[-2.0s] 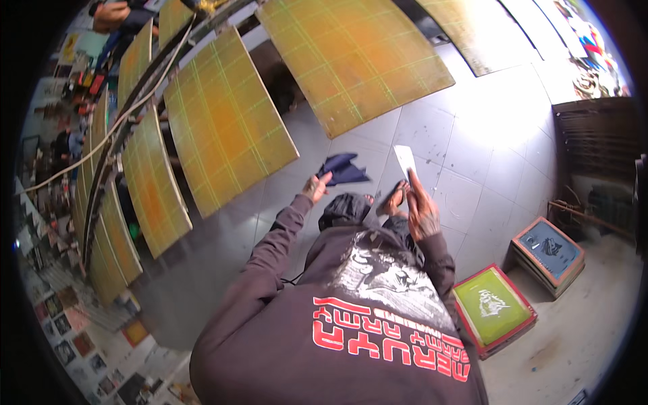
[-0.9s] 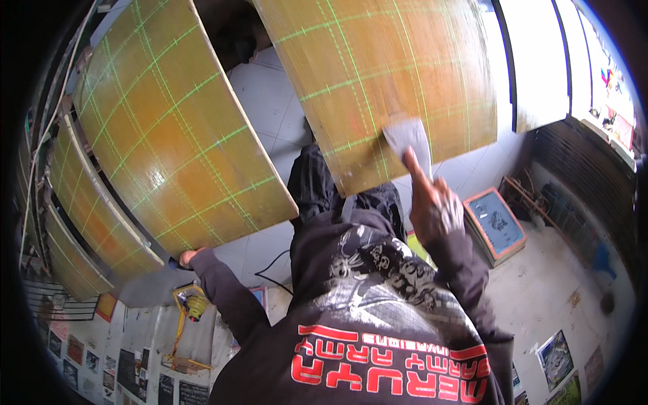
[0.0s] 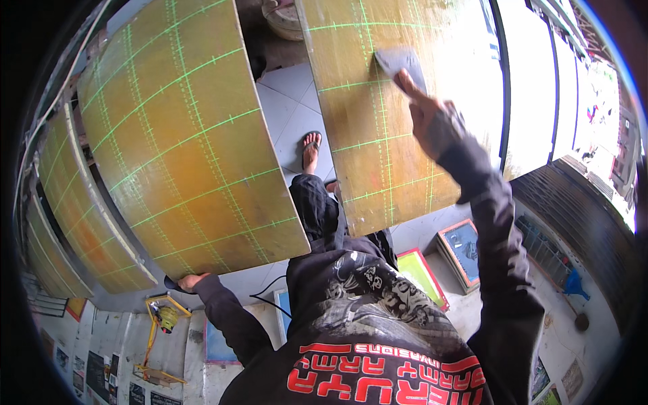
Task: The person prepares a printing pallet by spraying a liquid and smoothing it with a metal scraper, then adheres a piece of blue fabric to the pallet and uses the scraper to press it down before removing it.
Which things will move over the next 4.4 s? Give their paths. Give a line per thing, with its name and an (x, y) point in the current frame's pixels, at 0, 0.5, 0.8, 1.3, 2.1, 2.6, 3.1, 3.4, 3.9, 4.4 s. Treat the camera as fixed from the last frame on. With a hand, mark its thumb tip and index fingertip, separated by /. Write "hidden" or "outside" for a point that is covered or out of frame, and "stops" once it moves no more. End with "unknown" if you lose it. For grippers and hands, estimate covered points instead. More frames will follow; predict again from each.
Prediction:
metal scraper with cream handle: (404, 74) (400, 28) (324, 117) (216, 291) (373, 164) (370, 159) (436, 132) (444, 128) (476, 93) (503, 163)
dark blue cloth: (174, 283) (178, 263) (187, 278) (195, 282) (211, 254) (265, 205) (417, 132) (456, 125) (481, 91) (507, 151)
orange spray bottle: hidden hidden hidden hidden hidden hidden hidden hidden (567, 117) (551, 103)
left hand: (175, 273)/(175, 260) (178, 262)/(176, 239) (188, 295)/(178, 280) (191, 313)/(180, 274) (187, 284)/(181, 250) (228, 233)/(244, 195) (408, 145)/(404, 128) (440, 133)/(440, 125) (477, 91)/(474, 85) (502, 173)/(503, 166)
right hand: (417, 104)/(402, 73) (422, 83)/(436, 22) (352, 186)/(353, 116) (263, 290)/(257, 292) (398, 171)/(391, 182) (392, 200)/(396, 163) (461, 178)/(492, 134) (539, 125)/(546, 114) (561, 146)/(565, 149) (559, 104)/(561, 102)

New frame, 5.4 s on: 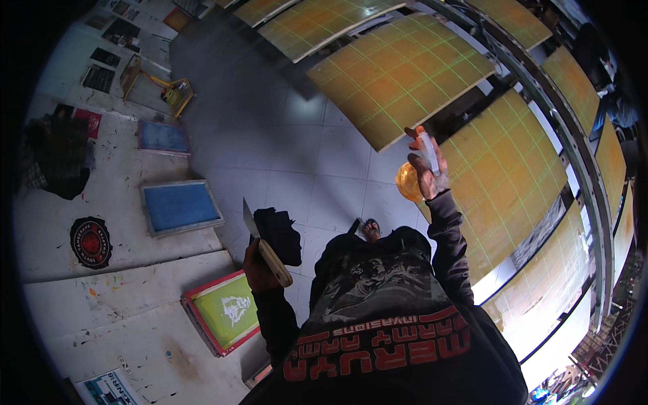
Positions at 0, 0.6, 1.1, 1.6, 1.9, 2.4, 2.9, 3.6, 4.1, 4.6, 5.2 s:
metal scraper with cream handle: (261, 243) (255, 196) (258, 119) (251, 75) (247, 62) (245, 56) (265, 47) (334, 65) (341, 80) (325, 80) (397, 179)
dark blue cloth: (279, 234) (270, 192) (272, 118) (264, 76) (256, 65) (255, 60) (274, 53) (338, 77) (342, 90) (313, 95) (297, 108)
orange spray bottle: (413, 174) (392, 163) (453, 134) (333, 108) (374, 86) (383, 67) (442, 147) (471, 250) (462, 213) stops
left hand: (255, 239)/(270, 227) (246, 201)/(258, 187) (247, 119)/(260, 114) (244, 74)/(251, 72) (240, 62)/(245, 62) (239, 56)/(246, 56) (255, 49)/(261, 52) (322, 64)/(331, 69) (325, 77)/(337, 85) (307, 92)/(318, 95) (288, 90)/(309, 99)
right hand: (414, 158)/(417, 134) (382, 143)/(381, 134) (465, 95)/(462, 95) (333, 97)/(333, 84) (373, 70)/(373, 60) (377, 45)/(386, 41) (469, 123)/(479, 128) (487, 242)/(494, 266) (329, 101)/(362, 97) (309, 93)/(333, 93) (395, 207)/(403, 186)

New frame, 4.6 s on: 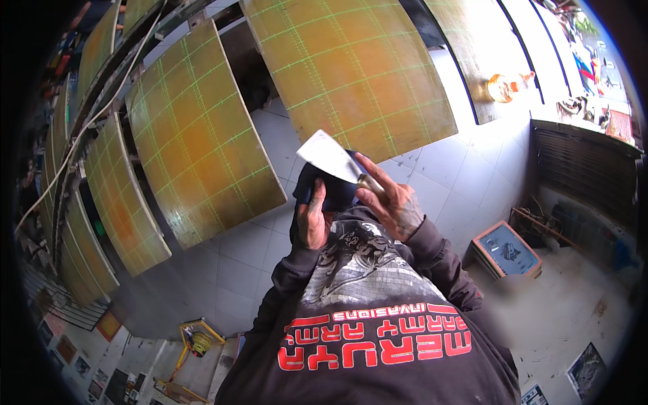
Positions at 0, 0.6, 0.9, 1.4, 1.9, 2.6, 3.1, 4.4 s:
metal scraper with cream handle: (339, 164) (456, 125) (464, 118) (468, 110) (450, 110) (438, 109) (416, 107) (377, 109)
dark blue cloth: (326, 185) (345, 209) (369, 204) (372, 209) (368, 211) (369, 208) (367, 211) (324, 163)
left hand: (324, 193)/(322, 179) (314, 218)/(328, 192) (340, 225)/(347, 198) (349, 235)/(352, 207) (348, 236)/(350, 210) (352, 238)/(353, 210) (352, 241)/(350, 215) (292, 166)/(298, 154)
right hand: (363, 191)/(363, 159) (485, 139)/(470, 123) (489, 124)/(472, 116) (492, 113)/(473, 109) (475, 112)/(456, 111) (467, 111)/(449, 109) (449, 108)/(435, 106) (405, 105)/(403, 102)

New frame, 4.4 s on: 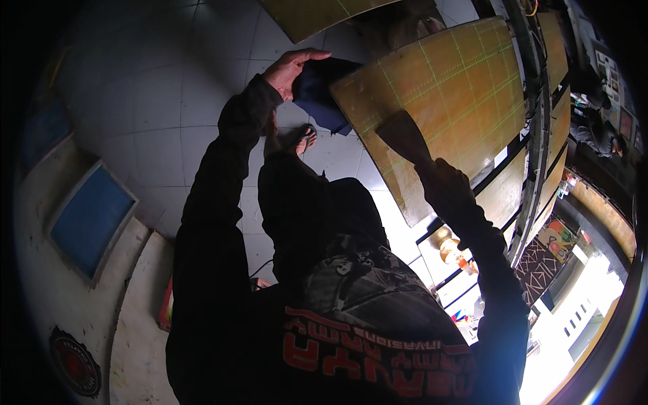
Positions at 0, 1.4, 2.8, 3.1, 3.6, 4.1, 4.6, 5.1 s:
metal scraper with cream handle: (408, 142) (409, 146) (343, 170) (329, 185) (361, 198) (419, 215) (417, 172) (401, 130)
dark blue cloth: (323, 91) (297, 128) (280, 147) (286, 145) (319, 166) (254, 159) (270, 134) (311, 92)
left hand: (314, 52)/(328, 57) (274, 105)/(289, 109) (248, 143)/(280, 124) (237, 161)/(280, 131) (260, 161)/(320, 134) (202, 165)/(239, 135) (232, 132)/(263, 115) (282, 80)/(310, 78)
right hand: (423, 171)/(423, 168) (417, 184)/(417, 158) (368, 197)/(348, 184) (364, 183)/(343, 214) (401, 200)/(389, 231) (426, 241)/(427, 223) (434, 205)/(433, 201) (417, 162)/(411, 144)

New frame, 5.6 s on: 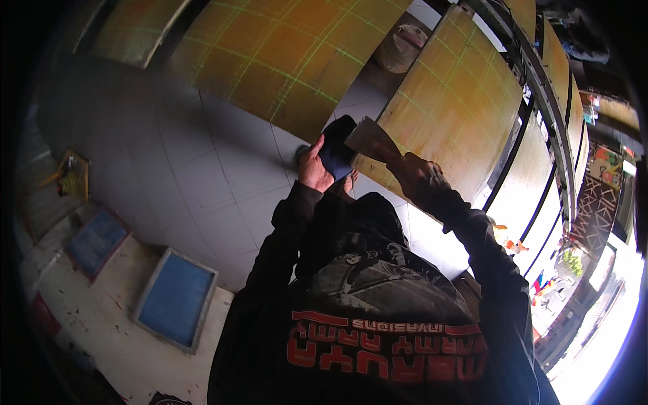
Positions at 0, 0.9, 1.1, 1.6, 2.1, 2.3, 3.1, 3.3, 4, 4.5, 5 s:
metal scraper with cream handle: (377, 145) (340, 191) (352, 191) (406, 188) (365, 201) (359, 195) (452, 88) (470, 73) (498, 21) (449, 74) (432, 99)
dark blue cloth: (338, 145) (290, 164) (303, 165) (284, 106) (297, 49) (283, 34) (230, 31) (214, 48) (338, 19) (420, 24) (426, 25)
left hand: (325, 134)/(347, 130) (255, 177)/(282, 152) (257, 170)/(289, 144) (225, 112)/(260, 83) (247, 28)/(289, 19) (236, 13)/(275, 7) (179, 29)/(212, 11) (162, 53)/(193, 31) outside outside/(418, 5) outside/(433, 3)
right hand: (403, 173)/(390, 149) (372, 188)/(374, 226) (382, 188)/(387, 223) (416, 222)/(414, 195) (359, 230)/(369, 207) (350, 222)/(361, 200) (450, 95)/(447, 96) (468, 74)/(464, 87) (513, 38)/(488, 28) (467, 98)/(441, 96) (452, 119)/(436, 129)

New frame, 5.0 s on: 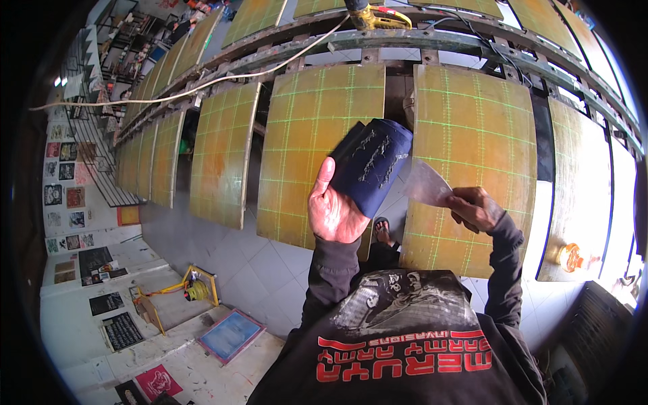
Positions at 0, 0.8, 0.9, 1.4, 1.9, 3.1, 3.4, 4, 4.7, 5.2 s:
metal scraper with cream handle: (432, 188) (497, 264) (503, 245) (493, 104) (484, 77) (304, 200) (342, 229) (357, 249) (370, 231) (384, 129)
dark blue cloth: (372, 164) (373, 183) (371, 183) (331, 206) (305, 220) (219, 184) (213, 191) (226, 210) (239, 201) (229, 187)
left hand: (330, 161)/(364, 143) (323, 169)/(358, 161) (322, 170)/(357, 161) (284, 209)/(312, 192) (268, 229)/(290, 206) (208, 202)/(215, 174) (202, 212)/(208, 185) (204, 226)/(214, 200) (209, 213)/(225, 191) (201, 201)/(216, 181)
right hand: (452, 198)/(450, 208) (491, 287)/(497, 270) (500, 266)/(503, 250) (501, 115)/(493, 106) (491, 102)/(482, 89) (310, 217)/(312, 211) (341, 244)/(353, 223) (357, 271)/(359, 251) (370, 257)/(372, 230) (386, 142)/(384, 127)

